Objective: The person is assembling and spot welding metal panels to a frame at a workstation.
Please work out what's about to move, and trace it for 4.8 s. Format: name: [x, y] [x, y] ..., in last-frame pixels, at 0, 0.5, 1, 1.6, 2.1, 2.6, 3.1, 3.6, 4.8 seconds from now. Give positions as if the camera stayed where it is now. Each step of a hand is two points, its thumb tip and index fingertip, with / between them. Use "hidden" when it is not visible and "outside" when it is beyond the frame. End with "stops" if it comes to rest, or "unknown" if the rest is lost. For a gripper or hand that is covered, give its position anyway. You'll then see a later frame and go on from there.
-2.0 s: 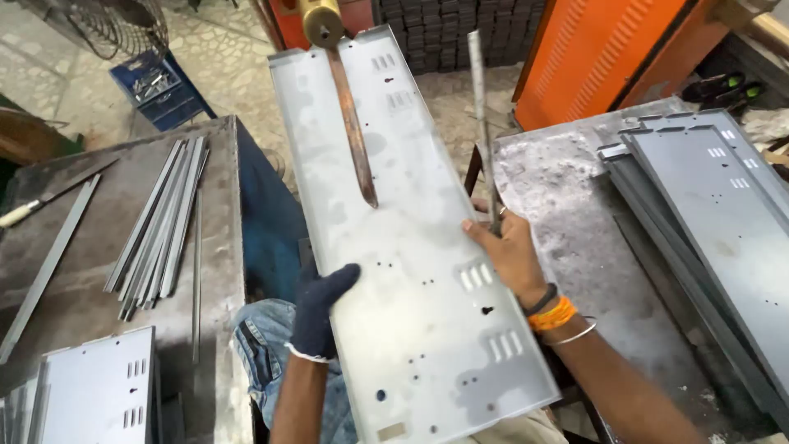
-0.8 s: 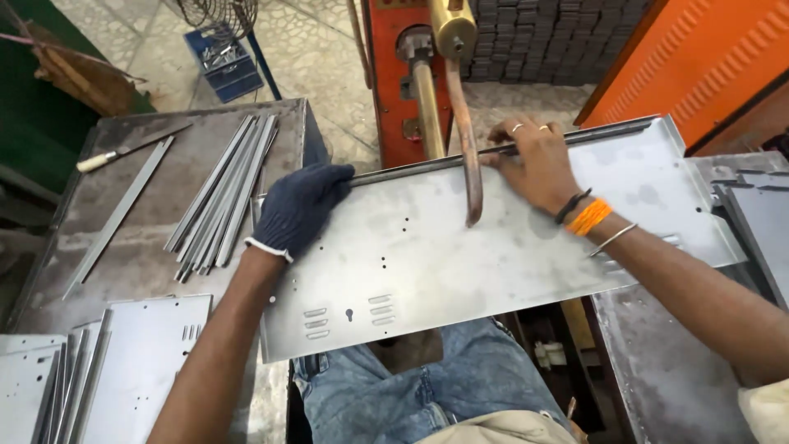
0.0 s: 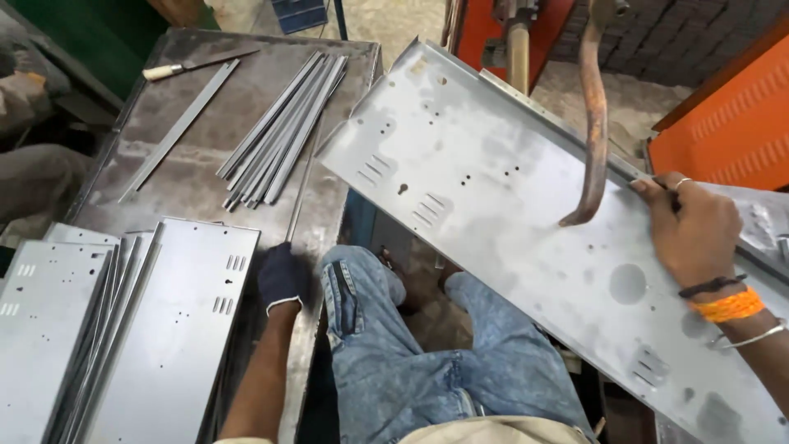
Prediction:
gray vented metal panel with smudges: [567, 247] [564, 244] [570, 238] [573, 234] [553, 232] [546, 230] [558, 235] [567, 239] [580, 247]
narrow metal guide bar: [635, 175] [632, 172] [625, 165] [632, 154] [623, 154] [614, 155] [624, 158] [622, 154] [631, 170]
thin metal channel strip: [302, 185] [308, 187] [228, 117] [279, 151] [414, 127] [431, 130] [439, 137] [484, 111] [565, 136]
left hand: [292, 256]/[289, 245] [292, 252]/[289, 260] [299, 262]/[308, 258] [400, 136]/[409, 135] [496, 142]/[496, 152] [520, 149]/[524, 164] [523, 152]/[538, 153] [360, 99]/[361, 96] [445, 89]/[449, 74]
right hand: [640, 183]/[658, 202] [637, 180]/[655, 195] [628, 170]/[640, 174] [627, 157]/[638, 158] [620, 160]/[628, 158] [626, 155]/[620, 145] [623, 176]/[624, 151] [631, 169]/[626, 149] [646, 189]/[633, 157]

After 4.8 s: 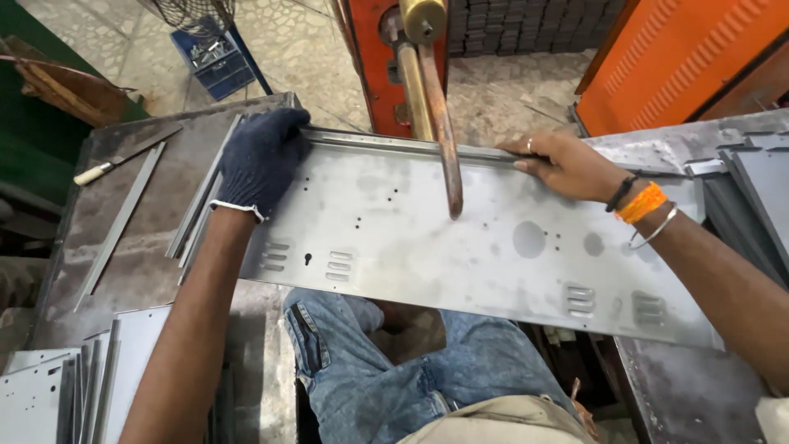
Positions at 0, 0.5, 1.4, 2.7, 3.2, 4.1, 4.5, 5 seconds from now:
narrow metal guide bar: [499, 153] [502, 154] [476, 147] [484, 136] [477, 137] [468, 142] stops
thin metal channel strip: [413, 147] [422, 151] [432, 157] [439, 149] [430, 152] [425, 156] [433, 153] [434, 153]
left hand: [306, 135]/[306, 122] [289, 129]/[295, 100] [315, 170]/[311, 167] [322, 171]/[305, 167] [274, 140]/[287, 136] [283, 152]/[295, 134] [312, 174]/[313, 147] [310, 170]/[303, 167]
right hand: [516, 166]/[498, 141] [530, 171]/[502, 143] [481, 154]/[474, 137] [488, 141]/[485, 131] [493, 139]/[486, 128] [477, 147]/[468, 137] [476, 146]/[471, 137] [472, 142]/[480, 137]

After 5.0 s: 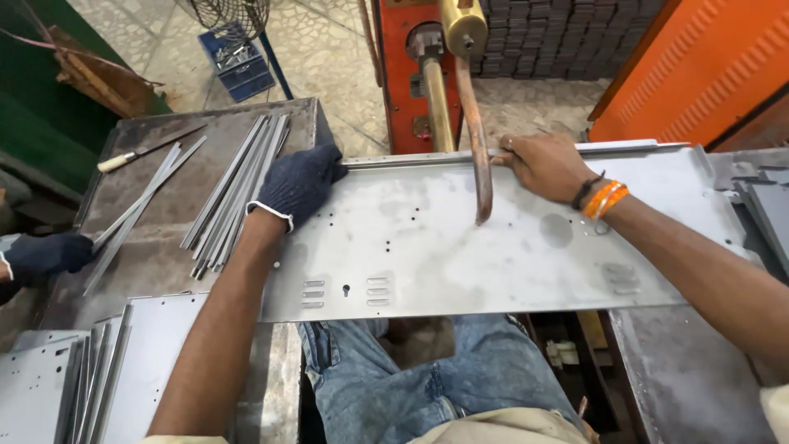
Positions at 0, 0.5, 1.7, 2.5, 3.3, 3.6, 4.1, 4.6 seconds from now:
gray vented metal panel with smudges: [499, 234] [523, 287] [566, 297] [635, 302] [556, 285] [501, 288] [441, 290] [404, 292]
narrow metal guide bar: [499, 154] [533, 195] [573, 208] [629, 208] [564, 194] [516, 198] [454, 205] [423, 202]
thin metal channel strip: [462, 163] [502, 200] [536, 210] [601, 213] [534, 199] [504, 203] [458, 211] [436, 208]
left hand: [340, 167]/[333, 164] [362, 212]/[353, 209] [409, 216]/[400, 211] [461, 214]/[448, 209] [370, 186]/[371, 183] [318, 198]/[319, 199] [449, 213]/[434, 205] [427, 215]/[386, 219]
right hand: [500, 156]/[507, 151] [531, 200]/[547, 198] [574, 216]/[580, 206] [623, 219]/[653, 217] [572, 209]/[588, 196] [555, 208]/[571, 202] [507, 214]/[508, 200] [511, 206]/[523, 199]

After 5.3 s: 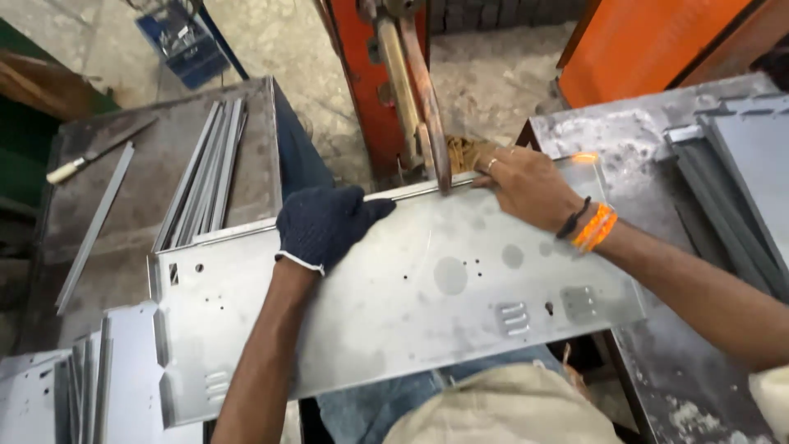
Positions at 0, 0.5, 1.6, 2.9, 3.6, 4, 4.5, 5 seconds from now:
gray vented metal panel with smudges: [394, 290] [308, 320] [348, 310] [408, 330] [404, 329] [387, 349] [254, 411] [138, 374]
narrow metal guide bar: [394, 192] [315, 215] [346, 213] [401, 255] [410, 264] [573, 275] [414, 315] [366, 326]
thin metal channel strip: [401, 196] [327, 219] [356, 216] [407, 258] [403, 271] [376, 275] [236, 326] hidden
left hand: [389, 210]/[352, 220] [307, 233]/[277, 237] [324, 228]/[312, 226] [400, 283]/[378, 261] [397, 288]/[373, 269] [368, 296]/[352, 283] [225, 348]/[225, 347] outside
right hand: [485, 178]/[485, 168] [488, 185]/[464, 164] [523, 173]/[496, 160] [500, 262]/[497, 231] [425, 278]/[433, 254] [603, 284]/[608, 273] [452, 324]/[465, 318] [404, 329]/[415, 324]

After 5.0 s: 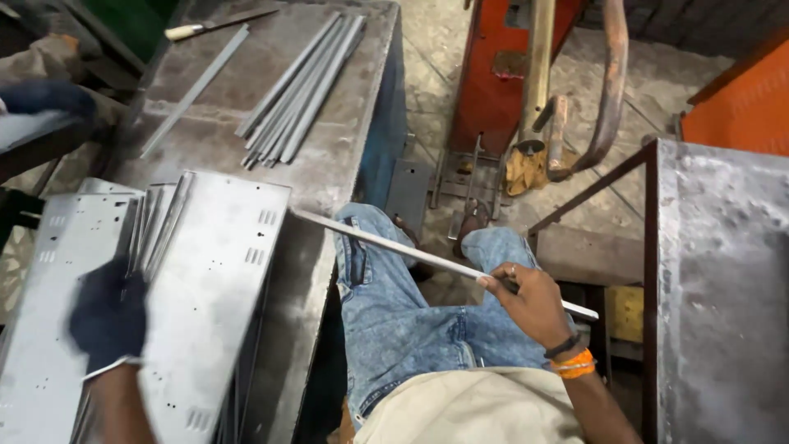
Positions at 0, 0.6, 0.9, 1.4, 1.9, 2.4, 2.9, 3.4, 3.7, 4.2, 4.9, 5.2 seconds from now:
narrow metal guide bar: [444, 263] [681, 301] outside outside outside outside outside [776, 173] outside [654, 95] [660, 111] [657, 126]
gray vented metal panel: outside outside outside outside outside [771, 257] [656, 209] [557, 178] [562, 161] [617, 176] [586, 158] [539, 143]
left hand: [138, 276]/[124, 265] [658, 281]/[660, 274] [703, 311]/[707, 300] [780, 352]/[770, 345] [748, 335]/[768, 305] [619, 247]/[612, 201] [545, 216]/[547, 182] [492, 155]/[493, 136] [485, 122]/[461, 70] [455, 99]/[456, 50] [325, 124]/[321, 116] [324, 157]/[308, 142]
right hand: [482, 280]/[491, 281] [670, 304]/[689, 307] outside outside outside [742, 241]/[746, 220] [671, 198]/[682, 182] outside/[784, 222] outside [634, 99]/[671, 63] [681, 136]/[693, 136] [677, 148]/[693, 147]

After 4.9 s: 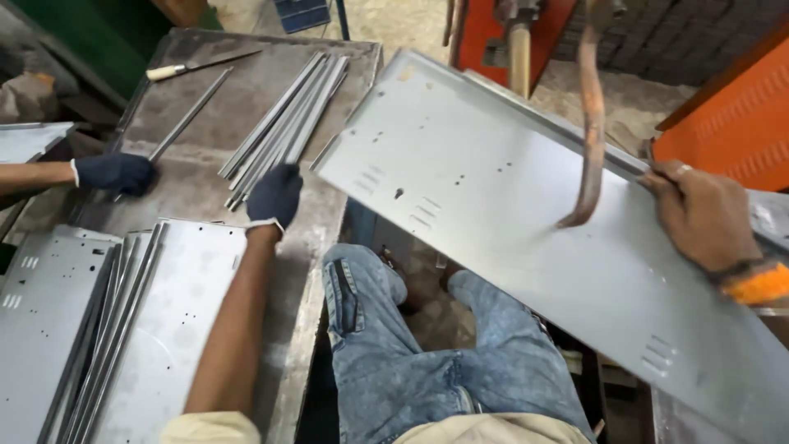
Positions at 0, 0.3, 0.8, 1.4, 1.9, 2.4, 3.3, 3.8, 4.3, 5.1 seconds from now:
narrow metal guide bar: [623, 158] [621, 170] [601, 152] [612, 163] [627, 167] [628, 174] [633, 169] [628, 161] [628, 167] [617, 152]
gray vented metal panel: [567, 241] [559, 252] [553, 228] [554, 235] [550, 228] [547, 236] [557, 236] [552, 235] [554, 243] [561, 228]
thin metal channel strip: hidden [308, 126] [308, 126] [322, 128] [325, 147] [328, 158] [325, 160] [321, 162] [317, 170] [257, 123]
left hand: [299, 176]/[295, 167] [299, 204]/[282, 189] [325, 191]/[313, 172] [316, 205]/[309, 201] [304, 216]/[294, 208] [322, 224]/[310, 224] [307, 217]/[300, 217] [298, 212]/[297, 215] [294, 231]/[294, 234] [232, 257]/[244, 249]
right hand: [645, 182]/[655, 180] [642, 192]/[656, 189] [647, 195]/[652, 191] [658, 194]/[657, 194] [643, 187]/[647, 184] [642, 186]/[651, 180] [649, 182]/[660, 177] [646, 179]/[658, 181] [644, 187]/[657, 190] [633, 164]/[635, 157]

